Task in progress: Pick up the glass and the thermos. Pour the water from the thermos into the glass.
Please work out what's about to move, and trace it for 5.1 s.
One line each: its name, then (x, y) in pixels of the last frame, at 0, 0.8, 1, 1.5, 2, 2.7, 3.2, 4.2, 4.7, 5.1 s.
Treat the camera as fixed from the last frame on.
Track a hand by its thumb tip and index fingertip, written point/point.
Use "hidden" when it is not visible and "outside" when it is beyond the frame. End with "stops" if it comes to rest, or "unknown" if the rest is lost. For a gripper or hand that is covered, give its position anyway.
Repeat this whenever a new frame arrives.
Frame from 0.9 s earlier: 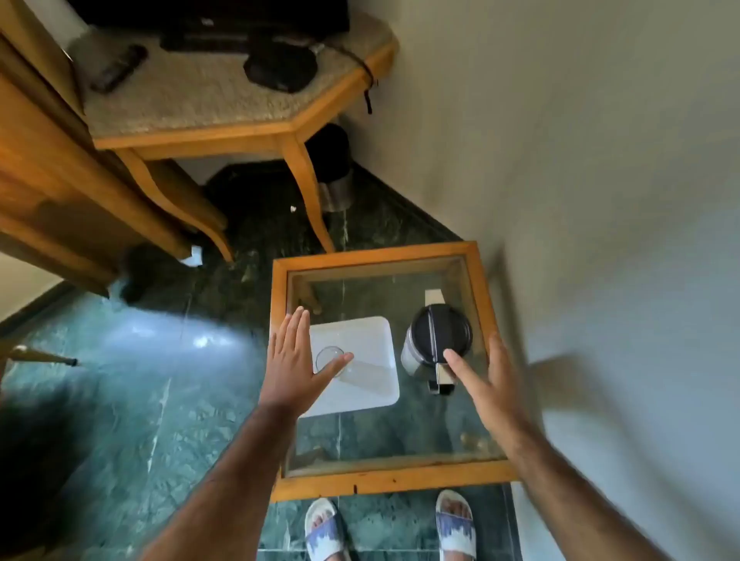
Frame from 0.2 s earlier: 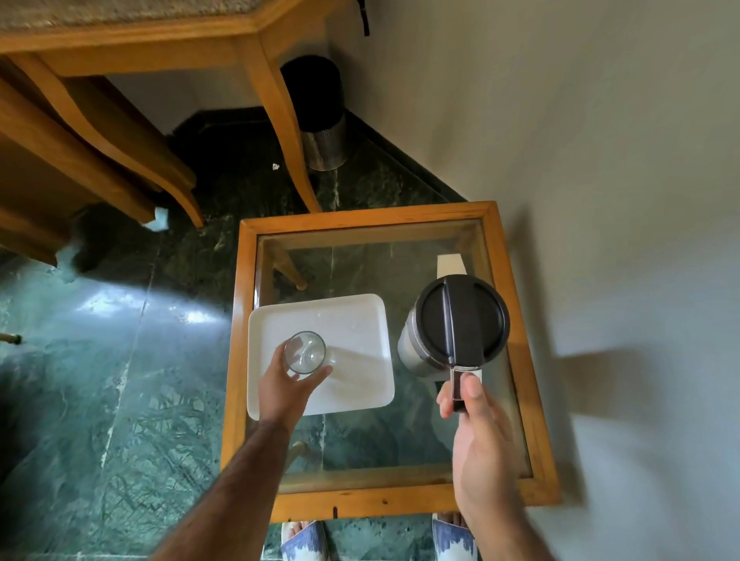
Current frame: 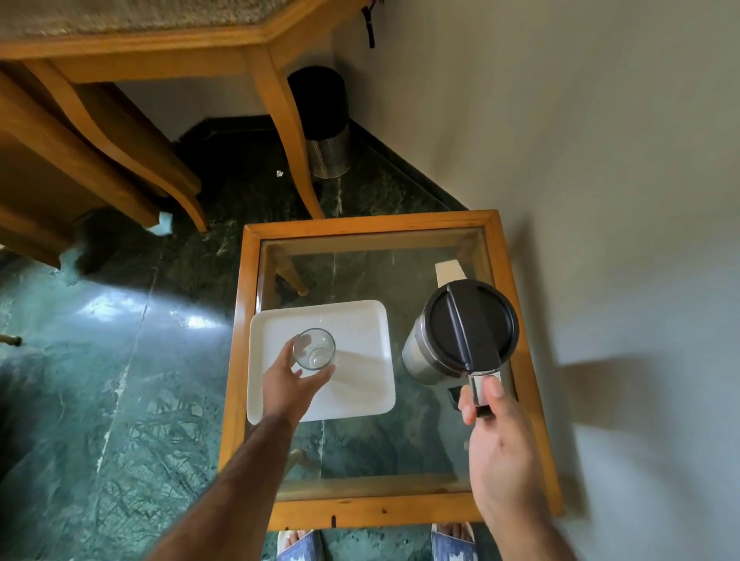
clear drinking glass: (313, 349) (286, 305) (192, 220) hidden hidden hidden hidden hidden hidden hidden
steel thermos with black lid: (459, 334) (602, 315) hidden hidden hidden hidden hidden hidden hidden hidden
left hand: (338, 365)/(310, 340) (338, 355)/(294, 269) (285, 271)/(207, 131) unknown

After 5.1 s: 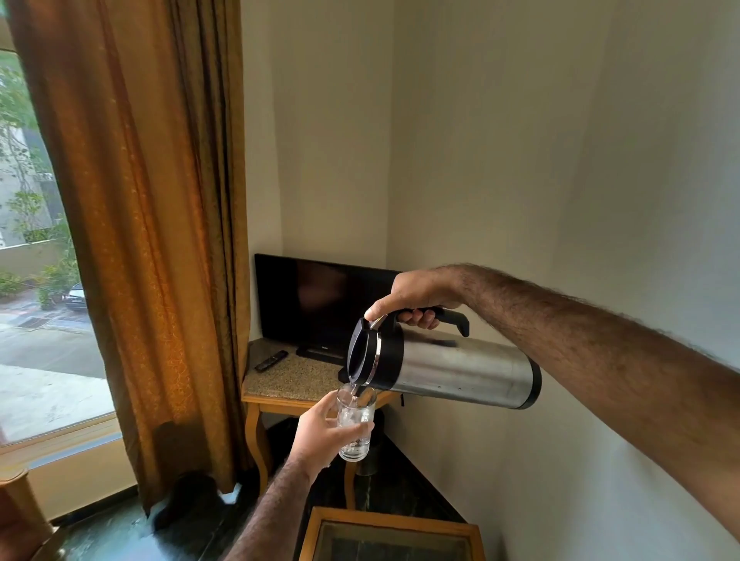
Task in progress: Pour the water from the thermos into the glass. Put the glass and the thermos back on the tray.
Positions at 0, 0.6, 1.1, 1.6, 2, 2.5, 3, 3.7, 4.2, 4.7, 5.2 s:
clear drinking glass: (355, 425) (353, 422) (353, 422) (352, 424) (352, 425) (347, 427) (346, 420) (344, 427) (357, 483) outside outside
steel thermos with black lid: (444, 367) (439, 365) (439, 364) (440, 366) (439, 367) (433, 372) (418, 397) (414, 423) (434, 460) (439, 541) outside
left hand: (370, 431)/(356, 399) (368, 430)/(353, 398) (368, 432)/(354, 397) (368, 434)/(350, 399) (367, 434)/(353, 401) (363, 437)/(347, 402) (363, 430)/(346, 398) (361, 438)/(342, 411) (374, 502)/(358, 473) outside outside
right hand: (367, 317)/(407, 313) (364, 315)/(404, 311) (364, 314)/(403, 311) (364, 316)/(400, 315) (363, 319)/(400, 321) (361, 319)/(400, 324) (391, 323)/(427, 342) (440, 391)/(437, 414) (461, 461)/(449, 472) outside outside

